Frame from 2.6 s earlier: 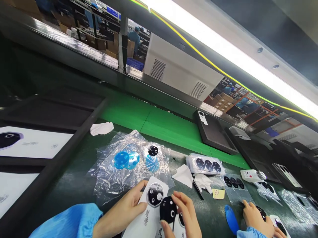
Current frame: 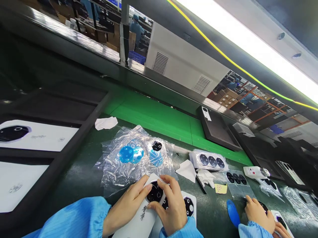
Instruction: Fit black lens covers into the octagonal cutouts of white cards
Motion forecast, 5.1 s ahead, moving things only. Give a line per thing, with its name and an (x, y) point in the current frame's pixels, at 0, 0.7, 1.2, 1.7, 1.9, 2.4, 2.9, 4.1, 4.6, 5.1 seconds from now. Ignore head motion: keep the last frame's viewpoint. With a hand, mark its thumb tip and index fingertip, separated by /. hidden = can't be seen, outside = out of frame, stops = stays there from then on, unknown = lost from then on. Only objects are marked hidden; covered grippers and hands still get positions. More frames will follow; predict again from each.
white card with octagonal cutout: (143, 214) (143, 212) (142, 215) (141, 217) (142, 217) (143, 221) (144, 222) (145, 220) stops
black octagonal lens cover: (155, 192) (155, 191) (155, 192) (155, 194) (155, 195) (156, 200) stops
left hand: (156, 187)/(151, 192) (157, 181)/(157, 185) (161, 200)/(160, 185) (160, 200)/(160, 184) (158, 198)/(159, 183) (161, 195)/(160, 193) (159, 194)/(160, 190) (156, 194)/(155, 180) stops
right hand: (149, 201)/(156, 181) (168, 194)/(162, 183) (166, 196)/(162, 185) (166, 196)/(161, 187) (165, 194)/(158, 190) (167, 194)/(161, 201) (165, 200)/(162, 199) (165, 201)/(162, 199) (165, 202)/(162, 198) (166, 199)/(162, 197)

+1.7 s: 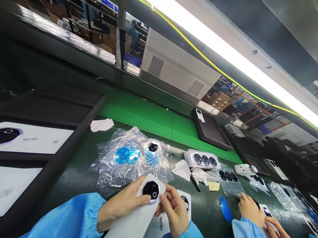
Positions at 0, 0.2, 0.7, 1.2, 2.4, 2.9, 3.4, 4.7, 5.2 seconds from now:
white card with octagonal cutout: (138, 214) (139, 214) (140, 217) (141, 218) (142, 217) (142, 216) (142, 216) (139, 225) (147, 221)
black octagonal lens cover: (151, 191) (152, 192) (153, 197) (153, 196) (153, 196) (153, 195) (153, 195) (146, 204) (155, 199)
left hand: (156, 196)/(156, 183) (154, 195)/(155, 182) (157, 191)/(156, 191) (156, 191)/(156, 189) (152, 191)/(151, 179) (152, 191)/(151, 178) (152, 189)/(152, 180) (154, 182)/(145, 193) (155, 184)/(150, 197)
right hand: (162, 192)/(157, 185) (161, 191)/(155, 188) (163, 190)/(157, 199) (161, 196)/(158, 197) (161, 197)/(158, 197) (161, 197)/(158, 195) (162, 195)/(158, 195) (155, 191)/(153, 199) (164, 186)/(160, 195)

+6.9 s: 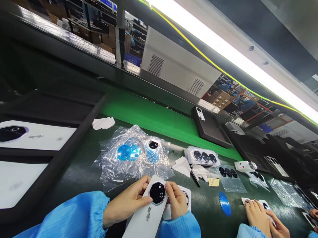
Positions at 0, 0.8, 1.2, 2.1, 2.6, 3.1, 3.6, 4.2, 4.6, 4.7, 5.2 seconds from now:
white card with octagonal cutout: (149, 213) (147, 212) (149, 213) (148, 213) (147, 215) (143, 221) (142, 225) stops
black octagonal lens cover: (158, 192) (156, 192) (157, 193) (156, 193) (159, 195) (158, 202) (158, 207) stops
left hand: (160, 198)/(154, 191) (152, 180)/(149, 191) (152, 188)/(155, 177) (152, 185)/(155, 178) (156, 195)/(160, 177) (154, 198)/(162, 185) (151, 204)/(165, 188) (153, 203)/(164, 188) (153, 203)/(163, 187) (152, 202)/(163, 187) (154, 203)/(165, 187)
right hand: (166, 182)/(161, 189) (165, 181)/(159, 188) (166, 181)/(159, 188) (165, 181)/(159, 188) (166, 199)/(157, 191) (159, 195)/(153, 197) (160, 194)/(153, 201) (161, 193)/(153, 200) (161, 194)/(154, 200) (161, 195)/(153, 201) (159, 195)/(152, 203)

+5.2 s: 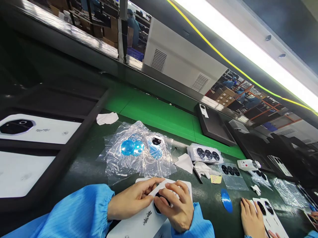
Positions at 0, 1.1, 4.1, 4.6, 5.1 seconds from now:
white card with octagonal cutout: (147, 219) (147, 220) hidden (62, 104) (62, 104)
black octagonal lens cover: (161, 202) (162, 202) hidden (49, 102) (49, 102)
white card with octagonal cutout: hidden hidden (142, 212) (132, 204) (122, 195)
right hand: (163, 190)/(156, 198) (165, 190)/(156, 198) (178, 211)/(175, 198) unknown

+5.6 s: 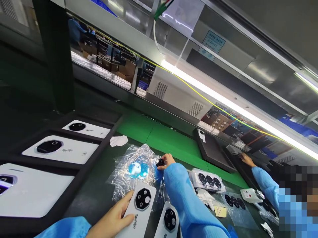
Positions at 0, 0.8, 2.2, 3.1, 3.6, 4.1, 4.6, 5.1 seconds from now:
white card with octagonal cutout: (136, 217) (135, 220) (145, 235) (144, 236) outside stops
black octagonal lens cover: (160, 163) (168, 161) (168, 229) (167, 228) (154, 219) (153, 217) stops
left hand: (137, 213)/(141, 193) (141, 211)/(142, 185) (153, 214)/(152, 211) (153, 214)/(152, 210) (153, 223)/(152, 214) (152, 222)/(151, 214) (153, 219)/(153, 214) (151, 212)/(149, 216)
right hand: (159, 168)/(159, 160) (165, 166)/(167, 160) (169, 236)/(170, 218) outside/(168, 216) (155, 232)/(156, 207) (153, 231)/(154, 208) (152, 230)/(154, 209) (148, 229)/(153, 208)

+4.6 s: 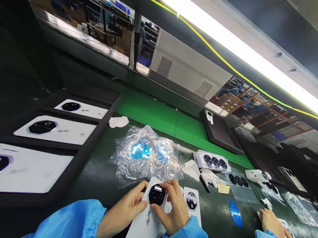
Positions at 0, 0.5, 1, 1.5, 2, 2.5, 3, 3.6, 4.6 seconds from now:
white card with octagonal cutout: (147, 215) (147, 215) (144, 218) (144, 218) (143, 217) (142, 217) (141, 218) (141, 222) (138, 224)
black octagonal lens cover: (157, 195) (156, 194) (154, 196) (153, 195) (153, 195) (153, 193) (154, 197) (153, 202) (151, 204)
left hand: (156, 199)/(156, 192) (153, 192)/(153, 194) (153, 190)/(146, 198) (154, 186)/(147, 195) (153, 185)/(148, 195) (159, 200)/(154, 189) (156, 202)/(152, 179) (160, 187)/(154, 195) (161, 189)/(150, 194)
right hand: (156, 204)/(157, 187) (152, 203)/(156, 186) (147, 208)/(155, 185) (167, 204)/(163, 190) (163, 206)/(157, 199) (162, 207)/(157, 199) (160, 201)/(158, 199) (163, 198)/(157, 199) (163, 195)/(155, 203)

